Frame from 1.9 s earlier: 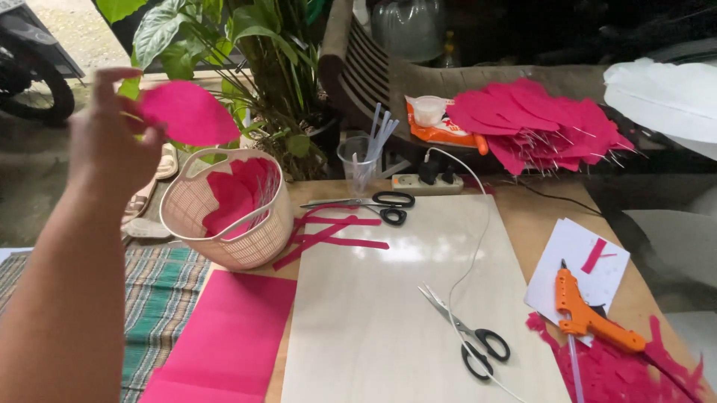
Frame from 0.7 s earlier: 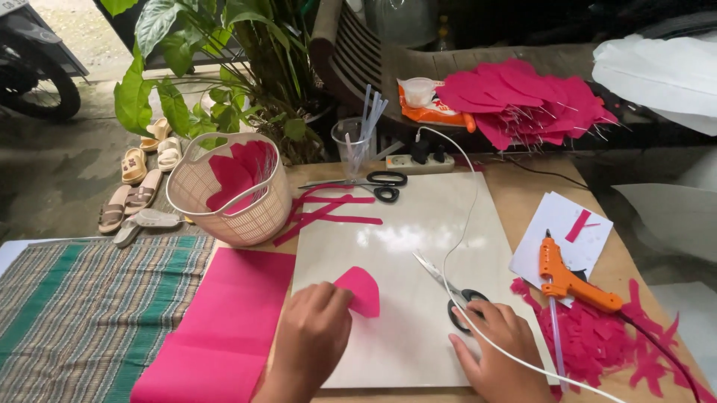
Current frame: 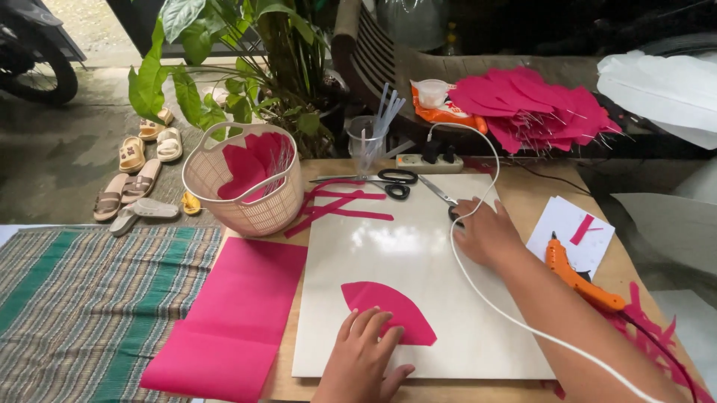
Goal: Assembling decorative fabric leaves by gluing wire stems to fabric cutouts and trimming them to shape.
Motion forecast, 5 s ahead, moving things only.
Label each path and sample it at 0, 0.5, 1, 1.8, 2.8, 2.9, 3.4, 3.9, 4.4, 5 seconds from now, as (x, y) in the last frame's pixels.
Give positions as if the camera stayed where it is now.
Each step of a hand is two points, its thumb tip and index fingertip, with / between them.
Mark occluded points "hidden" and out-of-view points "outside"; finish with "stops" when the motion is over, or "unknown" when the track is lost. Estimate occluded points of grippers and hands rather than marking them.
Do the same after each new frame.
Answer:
thin wire stem: hidden hidden hidden hidden (404, 349) (407, 353) (398, 373) stops
left hand: (413, 365)/(399, 337) (410, 345)/(397, 304) (253, 164)/(253, 157) (255, 160)/(252, 151) (389, 337)/(383, 326) (392, 344)/(386, 333) (383, 362)/(377, 351) (381, 363)/(373, 351) (376, 359)/(367, 349) (375, 360)/(367, 351)
right hand: (459, 233)/(459, 210) (441, 328)/(429, 297) (455, 334)/(455, 317) (454, 334)/(451, 318) (438, 397)/(419, 383) (438, 402)/(423, 392) outside outside outside outside

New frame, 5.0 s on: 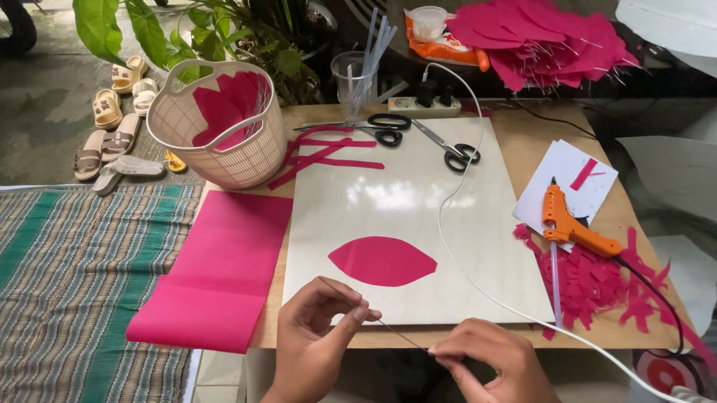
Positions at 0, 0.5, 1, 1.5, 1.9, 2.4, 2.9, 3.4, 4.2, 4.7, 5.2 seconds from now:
thin wire stem: (388, 327) (388, 328) (406, 338) (407, 339) (407, 335) (414, 341) (409, 335) stops
left hand: (366, 312)/(358, 304) (361, 314)/(351, 304) (392, 333)/(386, 321) (394, 327)/(384, 317) (399, 327)/(391, 316) (405, 332)/(396, 320) (398, 327)/(393, 317) (390, 327)/(391, 316) stops
right hand: (451, 371)/(436, 360) (453, 373)/(439, 364) (432, 374)/(421, 366) (440, 373)/(424, 361) (437, 373)/(424, 361) (438, 368)/(426, 358) (431, 363)/(423, 350) (436, 365)/(422, 357) (432, 361)/(418, 348) (432, 364)/(419, 354) (437, 366)/(417, 352)

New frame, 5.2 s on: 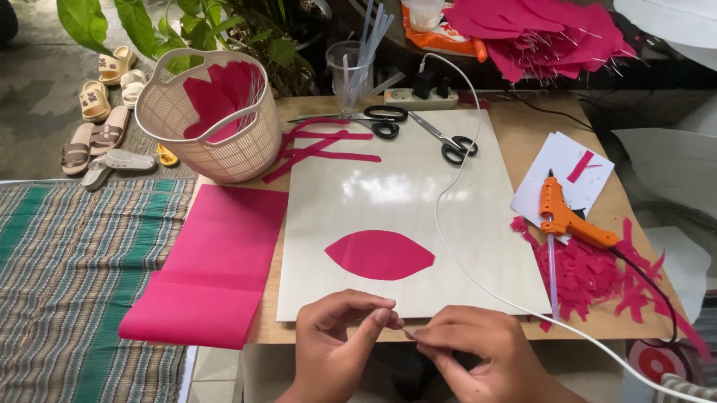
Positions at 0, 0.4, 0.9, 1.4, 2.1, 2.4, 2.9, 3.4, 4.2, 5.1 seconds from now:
pink fabric leaf cutout: (379, 255) (379, 255) (379, 255) (379, 255) (379, 255) (379, 255) (379, 255) (379, 255) (391, 257) (396, 253)
thin wire stem: (403, 329) (403, 329) (400, 324) (402, 330) (402, 335) (403, 335) (385, 323) (385, 315) (410, 262) (405, 269)
left hand: (390, 316)/(394, 307) (388, 315)/(391, 306) (388, 318)/(390, 319) (392, 332)/(392, 327) (396, 336)/(392, 331) (392, 329)/(392, 326) (346, 299)/(345, 298) (316, 280)/(319, 280) (379, 267)/(372, 260) (380, 260)/(376, 244)
right hand: (435, 357)/(415, 343) (431, 357)/(417, 345) (427, 352)/(410, 335) (422, 359)/(410, 348) (425, 363)/(413, 352) (428, 361)/(416, 353) (438, 358)/(426, 348) (454, 346)/(443, 343) (451, 282)/(443, 278) (444, 307)/(434, 295)

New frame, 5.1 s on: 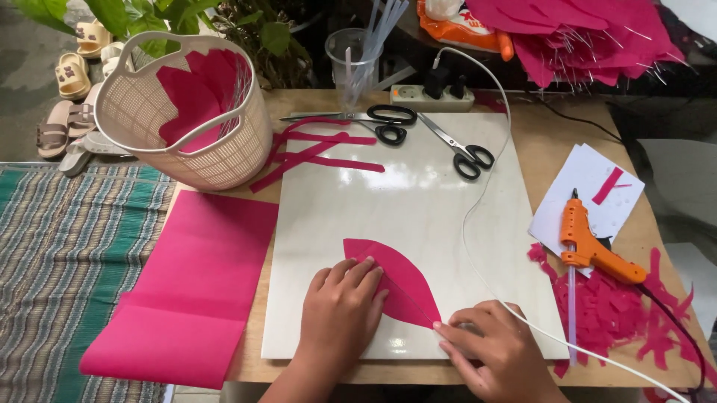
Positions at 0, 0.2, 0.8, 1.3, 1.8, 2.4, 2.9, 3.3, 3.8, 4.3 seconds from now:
orange hot glue gun: (587, 249) (587, 249) (587, 249) (587, 249) (587, 249) (576, 247) (590, 240) (592, 234) (639, 224) (516, 252)
white paper sheets with pink scrap: (587, 201) (587, 201) (587, 201) (587, 201) (587, 201) (587, 201) (574, 187) (574, 203) (577, 211) (577, 211)
left hand: (380, 290)/(376, 271) (380, 289)/(378, 271) (405, 300)/(378, 274) (409, 303)/(377, 276) (411, 298)/(378, 266) (408, 306)/(380, 275) stops
right hand: (447, 345)/(437, 330) (447, 350)/(435, 331) (451, 355)/(438, 334) outside (614, 289)/(626, 240) (607, 270)/(605, 243) (613, 270)/(620, 237) (606, 264)/(618, 231) (650, 257)/(652, 231) (527, 267)/(501, 272)

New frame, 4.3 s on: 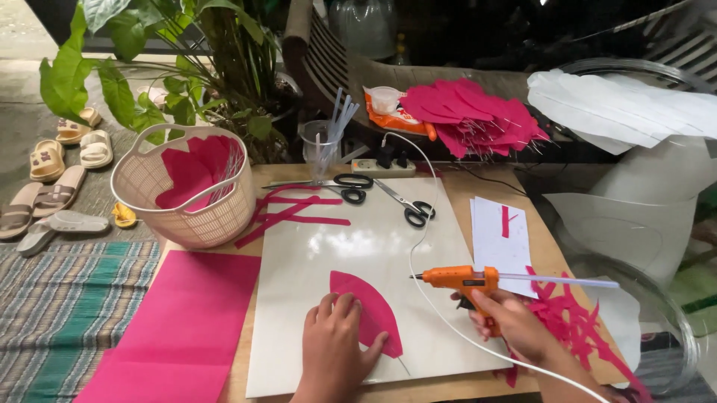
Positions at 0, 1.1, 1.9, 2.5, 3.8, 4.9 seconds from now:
orange hot glue gun: (465, 281) (386, 274) (384, 273) (390, 286) (427, 282) (517, 272)
right hand: (475, 292)/(457, 300) (396, 285)/(395, 305) (394, 288)/(398, 303) (399, 302)/(393, 293) (449, 308)/(438, 298) (535, 287)/(528, 266)

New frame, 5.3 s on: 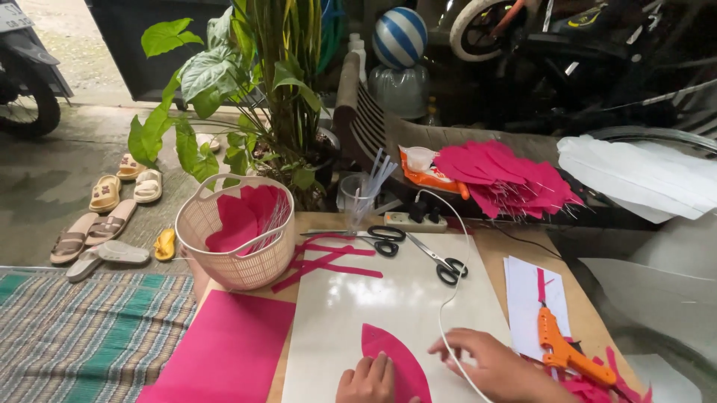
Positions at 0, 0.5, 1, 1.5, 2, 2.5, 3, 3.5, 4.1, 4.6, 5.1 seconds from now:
narrow pink fabric strip: (342, 269) (338, 259) (349, 264) (355, 263) (465, 361) outside (409, 383) stops
left hand: (422, 389)/(387, 360) (382, 369)/(388, 359) (407, 396)/(385, 358) (407, 391)/(387, 354) (409, 395)/(393, 352) (408, 396)/(393, 351) (402, 390)/(392, 350) stops
right hand: (447, 361)/(434, 357) (380, 276)/(383, 275) (391, 278)/(392, 263) (392, 271)/(393, 270) (485, 347)/(477, 346) (425, 378)/(422, 375) (401, 322)/(395, 320) (395, 321)/(394, 318) (395, 315)/(402, 311) (390, 319)/(398, 318) (392, 317)/(400, 317)

